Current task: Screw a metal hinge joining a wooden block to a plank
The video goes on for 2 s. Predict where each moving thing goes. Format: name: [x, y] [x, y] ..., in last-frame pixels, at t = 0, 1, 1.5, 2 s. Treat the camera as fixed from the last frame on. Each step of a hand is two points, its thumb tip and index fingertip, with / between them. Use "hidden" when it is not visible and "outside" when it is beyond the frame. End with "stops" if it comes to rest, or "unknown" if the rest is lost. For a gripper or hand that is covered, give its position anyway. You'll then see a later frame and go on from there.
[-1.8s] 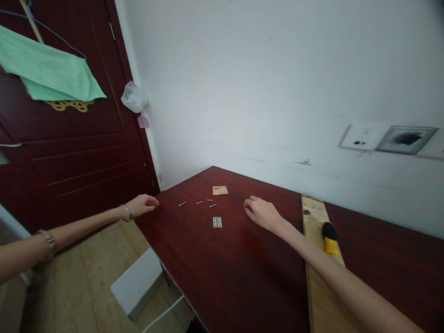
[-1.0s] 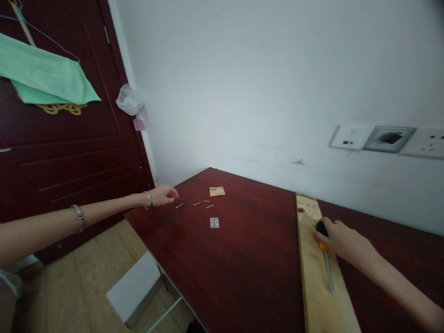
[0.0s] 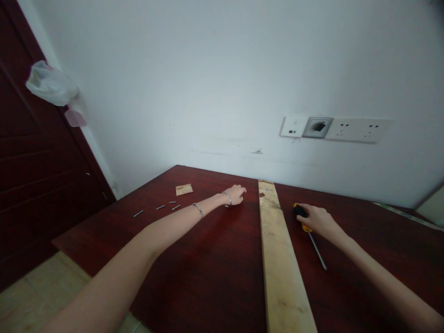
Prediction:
long wooden plank: [279, 248] [279, 242] [248, 229] [191, 180]
left hand: [241, 197]/[245, 193] [263, 201]/[278, 206] [228, 190]/[242, 192] unknown
right hand: [299, 214]/[298, 205] [265, 249]/[283, 228] [245, 243]/[257, 220] [216, 192]/[213, 177]

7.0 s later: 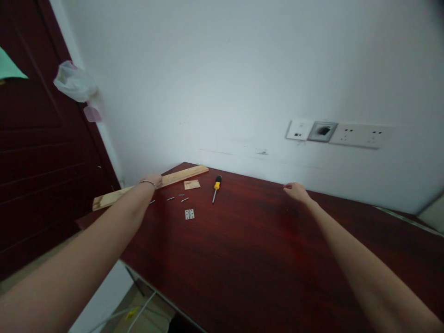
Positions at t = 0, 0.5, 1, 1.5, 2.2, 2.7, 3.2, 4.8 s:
right hand: [281, 188]/[281, 186] [291, 204]/[291, 198] [294, 212]/[292, 207] [295, 213]/[292, 208] [296, 214]/[292, 208] [296, 214]/[293, 208] [295, 209]/[293, 204] [194, 173]/[190, 167]

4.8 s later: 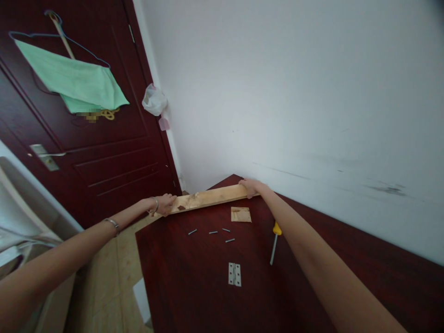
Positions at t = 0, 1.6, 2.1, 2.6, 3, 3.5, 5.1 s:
left hand: [165, 214]/[176, 200] outside outside outside [433, 275]/outside [289, 198]/[301, 193] [231, 219]/[236, 198]

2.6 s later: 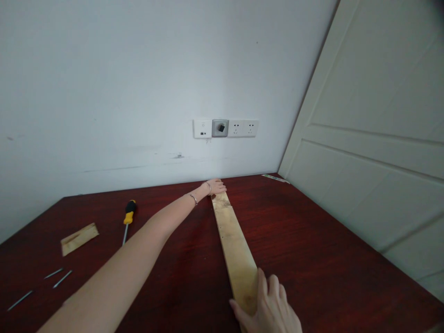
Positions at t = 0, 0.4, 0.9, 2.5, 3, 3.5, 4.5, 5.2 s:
long wooden plank: [234, 242] [205, 240] stops
small wooden block: [80, 239] [80, 239] [80, 239] [78, 244] [79, 242] [108, 212] [184, 219] [192, 224]
left hand: [216, 193]/[225, 192] [200, 190]/[214, 181] [127, 194]/[138, 185] [66, 261]/[68, 230] [63, 262]/[69, 229] [93, 228]/[98, 196] [179, 230]/[179, 211] [189, 235]/[189, 217]
right hand: [242, 294]/[258, 272] [249, 280]/[261, 256] [216, 230]/[215, 216] [97, 245]/[83, 223] unknown

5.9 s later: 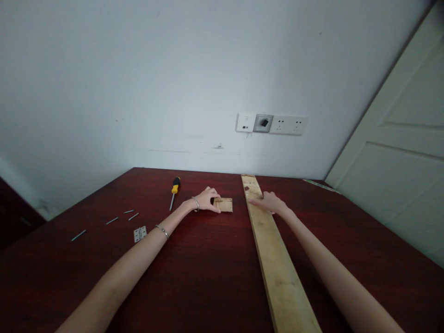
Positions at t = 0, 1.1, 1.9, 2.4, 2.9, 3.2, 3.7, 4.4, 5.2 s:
long wooden plank: [268, 240] [266, 242] [257, 240] [252, 240] [252, 239] [251, 238] [250, 233] stops
small wooden block: [223, 204] [228, 214] stops
left hand: [219, 214]/[220, 201] [224, 224]/[224, 209] [223, 223]/[222, 206] [221, 223]/[221, 207] [221, 225]/[223, 206] [224, 211]/[225, 199] [218, 183]/[221, 182] [140, 230]/[138, 222] [142, 246]/[138, 237]

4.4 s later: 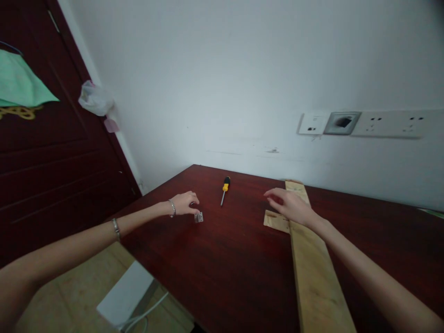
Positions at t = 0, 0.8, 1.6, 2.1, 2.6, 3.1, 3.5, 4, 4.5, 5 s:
metal hinge: [198, 216] [200, 218] [201, 214] [237, 195] [285, 187] [291, 192] [292, 193] [289, 192] [287, 194] [290, 191]
left hand: [199, 212]/[198, 206] [200, 225]/[197, 218] [201, 221]/[200, 212] [236, 201]/[238, 191] [286, 195]/[291, 184] [291, 197]/[296, 187] [288, 201]/[293, 186] [285, 198]/[290, 186] [287, 200]/[294, 187] [285, 199]/[294, 176]
right hand: [270, 200]/[264, 198] [258, 204]/[251, 202] [264, 206]/[257, 203] [275, 199]/[269, 197] [298, 182]/[295, 181] [290, 189]/[290, 190] [288, 190]/[288, 191] [293, 188]/[290, 187] [288, 191]/[287, 188] [288, 190]/[288, 189]

